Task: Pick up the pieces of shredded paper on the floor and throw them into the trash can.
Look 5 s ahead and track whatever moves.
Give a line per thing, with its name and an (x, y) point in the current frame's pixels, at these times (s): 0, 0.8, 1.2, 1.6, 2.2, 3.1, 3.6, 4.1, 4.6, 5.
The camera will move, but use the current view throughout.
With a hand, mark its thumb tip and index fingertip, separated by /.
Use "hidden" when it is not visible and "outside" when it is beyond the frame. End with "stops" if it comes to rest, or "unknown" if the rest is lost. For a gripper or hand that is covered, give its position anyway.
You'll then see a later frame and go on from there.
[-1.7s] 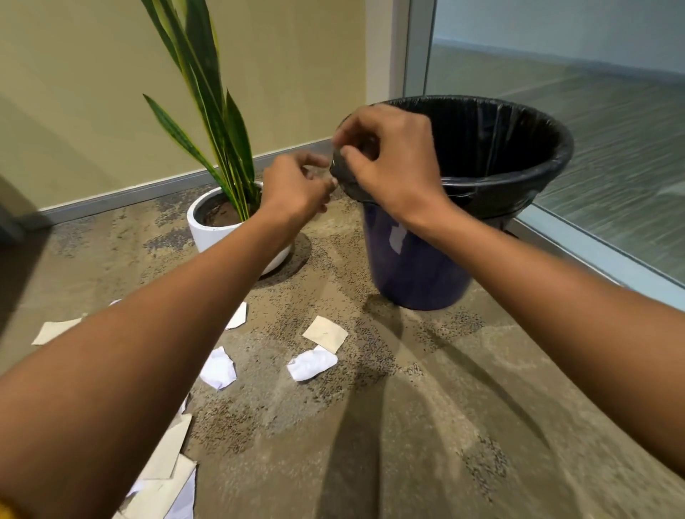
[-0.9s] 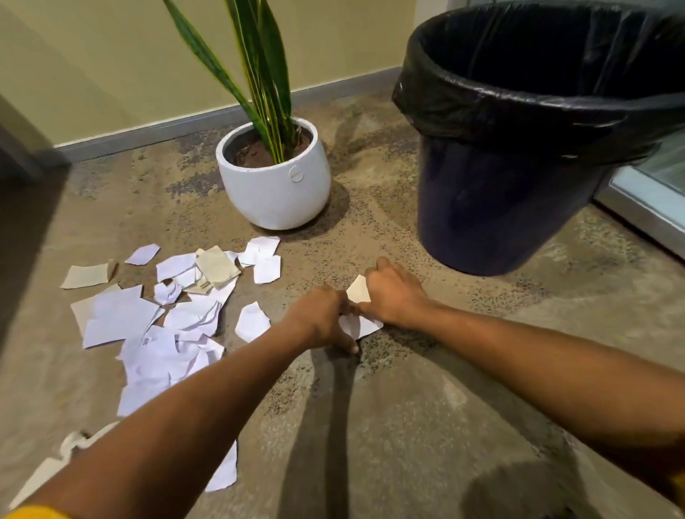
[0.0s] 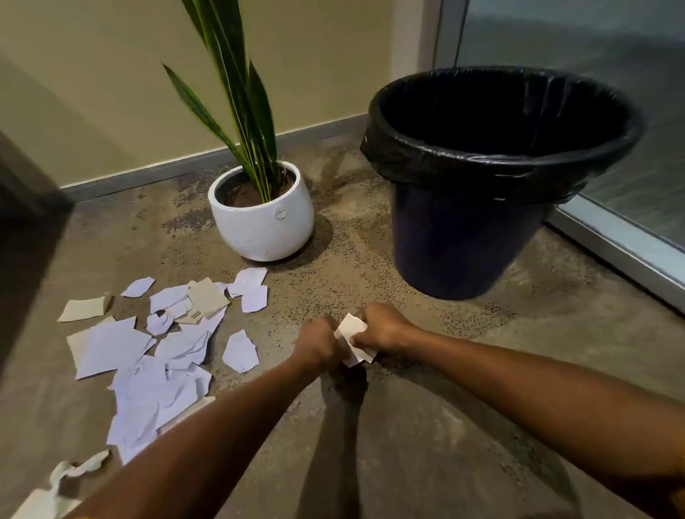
small beige paper scrap: (352, 331) (353, 148) (443, 96) hidden hidden hidden hidden hidden hidden hidden
white paper scrap: (353, 356) (360, 166) (450, 112) hidden hidden hidden hidden hidden hidden hidden
bunch of white paper scraps: (147, 385) hidden hidden hidden (176, 367) (178, 359) (218, 276) (350, 119) (464, 59) hidden
white and beige paper scraps: hidden hidden hidden hidden (189, 410) (225, 389) (281, 270) (420, 62) (490, 138) hidden
left hand: (348, 355)/(339, 335) (327, 168)/(334, 151) (369, 157)/(373, 144) (314, 199)/(320, 186) (172, 399)/(175, 351) (177, 368)/(173, 350) (217, 267)/(217, 273) (324, 96)/(324, 109) (426, 52)/(433, 47) (434, 96)/(453, 73)
right hand: (352, 339)/(355, 327) (344, 149)/(348, 147) (433, 110)/(435, 94) (387, 122)/(384, 116) (251, 350)/(243, 347) (231, 372)/(236, 359) (291, 247)/(301, 245) (441, 46)/(459, 44) (503, 71)/(519, 45) (491, 68)/(493, 38)

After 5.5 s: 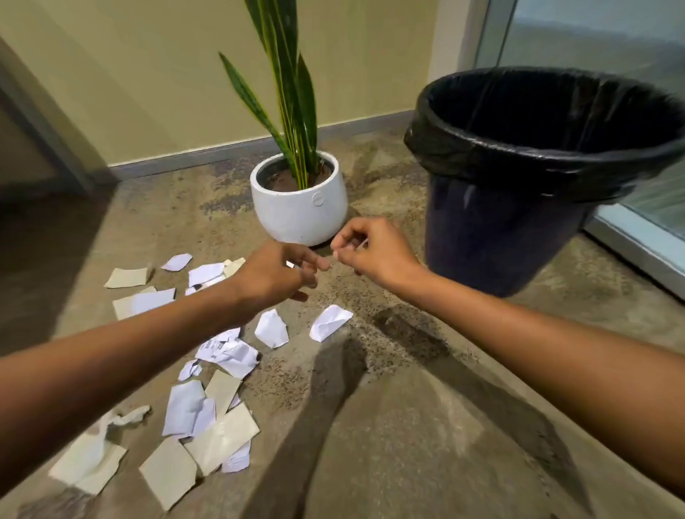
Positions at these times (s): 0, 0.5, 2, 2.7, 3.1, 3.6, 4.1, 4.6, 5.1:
crumpled white paper scraps: (229, 354) (240, 360) (319, 205) (471, 97) hidden hidden hidden hidden hidden
torn white paper scraps: (331, 322) (319, 334) (349, 142) (524, 120) hidden hidden hidden hidden hidden
bunch of white paper scraps: (188, 410) (188, 410) (188, 410) (188, 410) (188, 410) (188, 410) (188, 414) (197, 412) (254, 326)
beige paper piece: (222, 390) (222, 390) (222, 390) (222, 390) (222, 390) (222, 390) (218, 398) (230, 380) (282, 271)
left hand: (311, 280)/(325, 273) (224, 358)/(252, 334) (317, 209)/(307, 208) (484, 110)/(470, 95) (457, 123)/(455, 106) (265, 313)/(268, 307) (194, 438)/(205, 380) (209, 407)/(214, 395) (248, 307)/(257, 290)
right hand: (341, 251)/(333, 249) (320, 333)/(306, 310) (349, 144)/(348, 95) (531, 96)/(532, 81) (473, 92)/(470, 85) (274, 296)/(265, 299) (210, 425)/(214, 378) (236, 387)/(235, 366) (299, 261)/(306, 258)

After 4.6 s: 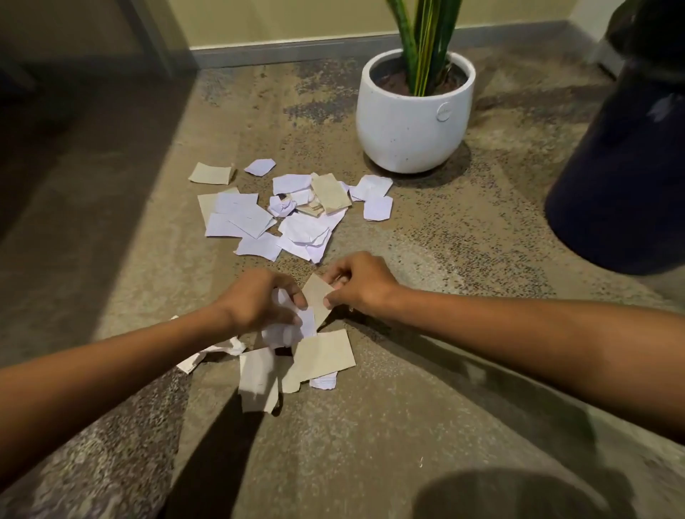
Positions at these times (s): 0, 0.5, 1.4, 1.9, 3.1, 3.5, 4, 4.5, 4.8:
bunch of white paper scraps: (287, 321) (378, 245) outside hidden hidden hidden hidden hidden hidden
beige paper piece: (318, 297) (414, 187) hidden hidden hidden hidden hidden hidden hidden
bunch of beige paper scraps: (261, 379) (261, 379) (261, 379) (261, 379) (267, 382) (263, 379) (271, 388) (261, 335) (243, 326)
beige paper piece with white scraps: (323, 355) (323, 355) (323, 355) (323, 355) (323, 353) (319, 362) (317, 365) (328, 297) (319, 291)
left hand: (299, 319)/(304, 309) (371, 221)/(387, 203) outside (538, 101)/(549, 89) (271, 377)/(282, 345) (274, 361)/(281, 345) (281, 398)/(291, 352) (277, 330)/(271, 316) (258, 314)/(254, 309)
right hand: (327, 306)/(325, 285) (443, 178)/(448, 176) outside (554, 100)/(551, 84) (327, 377)/(312, 337) (329, 379)/(313, 341) (328, 377)/(321, 346) (323, 314)/(333, 295) (319, 306)/(329, 295)

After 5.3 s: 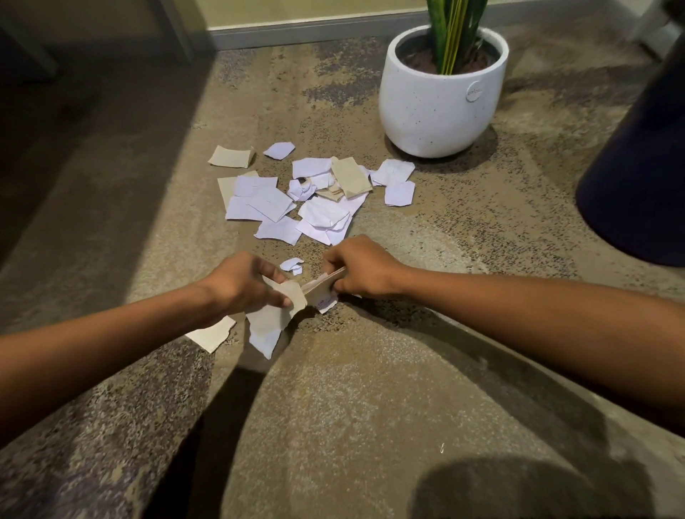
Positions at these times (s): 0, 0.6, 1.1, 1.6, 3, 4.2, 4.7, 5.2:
bunch of beige paper scraps: (274, 311) (356, 202) hidden outside hidden hidden hidden hidden
beige paper piece with white scraps: (323, 287) (399, 169) outside outside hidden hidden hidden hidden
square beige paper piece: (211, 334) (211, 334) (211, 334) hidden (200, 325) (434, 79) hidden hidden
folded white paper scraps: (323, 215) (323, 215) (323, 215) (323, 215) (323, 215) (458, 43) outside hidden
left hand: (295, 306)/(289, 292) (355, 198)/(345, 180) outside outside (202, 322)/(238, 272) (386, 116)/(382, 115) outside outside
right hand: (332, 288)/(328, 279) (397, 172)/(417, 172) outside outside (344, 218)/(343, 218) (495, 43)/(507, 18) outside outside

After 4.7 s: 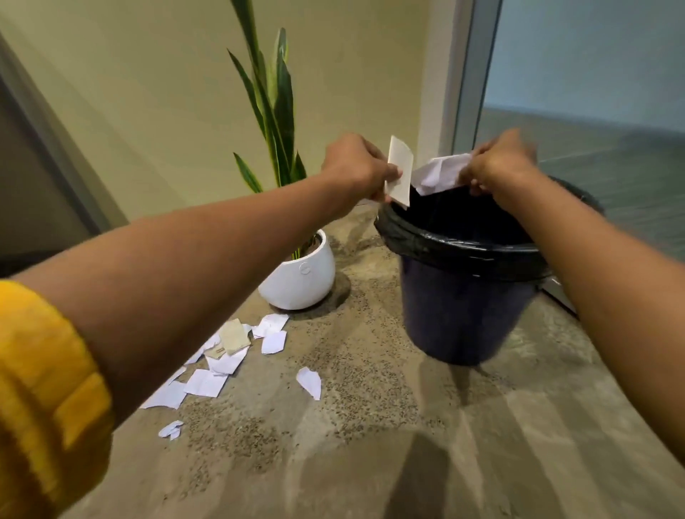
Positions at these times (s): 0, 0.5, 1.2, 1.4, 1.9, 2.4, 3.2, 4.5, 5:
small white paper scraps: (171, 429) (171, 429) (175, 428) (176, 429) (178, 393) (182, 393) (181, 399) (410, 168) hidden
narrow white paper scraps: (309, 382) (309, 382) (301, 376) (298, 376) (210, 364) (218, 380) (212, 364) (452, 192) hidden
left hand: (398, 176)/(391, 176) (366, 200)/(360, 199) (182, 431)/(172, 409) (171, 441)/(169, 421) (174, 396)/(173, 388) (175, 409)/(181, 384) (188, 397)/(184, 386) (415, 168)/(405, 163) (379, 186)/(379, 183)
right hand: (461, 177)/(471, 168) (376, 191)/(374, 185) (296, 394)/(297, 369) (297, 389)/(292, 371) (212, 370)/(215, 350) (214, 392)/(217, 376) (216, 378)/(220, 352) (449, 179)/(469, 168) (414, 182)/(420, 172)

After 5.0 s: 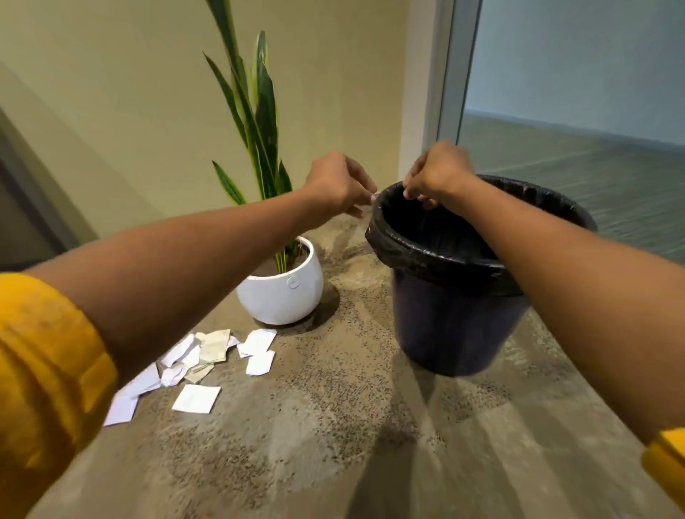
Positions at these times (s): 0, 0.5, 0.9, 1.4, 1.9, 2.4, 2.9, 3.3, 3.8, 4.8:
bunch of white and beige paper scraps: (181, 350) (181, 350) (183, 351) (188, 358) (166, 354) (196, 300) (351, 188) (419, 213) hidden hidden
stack of white paper scraps: (258, 350) (258, 350) (249, 354) (260, 360) (258, 362) (273, 275) (412, 178) hidden hidden hidden
left hand: (371, 199)/(371, 196) (227, 306)/(229, 302) (189, 365)/(186, 337) (199, 367)/(199, 350) (184, 354)/(186, 336) (216, 293)/(211, 291) (370, 183)/(354, 174) (415, 195)/(403, 195) (293, 241)/(299, 242) (209, 374)/(194, 369)
right hand: (406, 195)/(412, 184) (259, 311)/(256, 309) (249, 358)/(238, 349) (256, 381)/(239, 344) (255, 368)/(260, 356) (256, 277)/(281, 276) (407, 172)/(425, 167) (428, 197)/(449, 187) (293, 229)/(294, 228) (230, 368)/(225, 340)

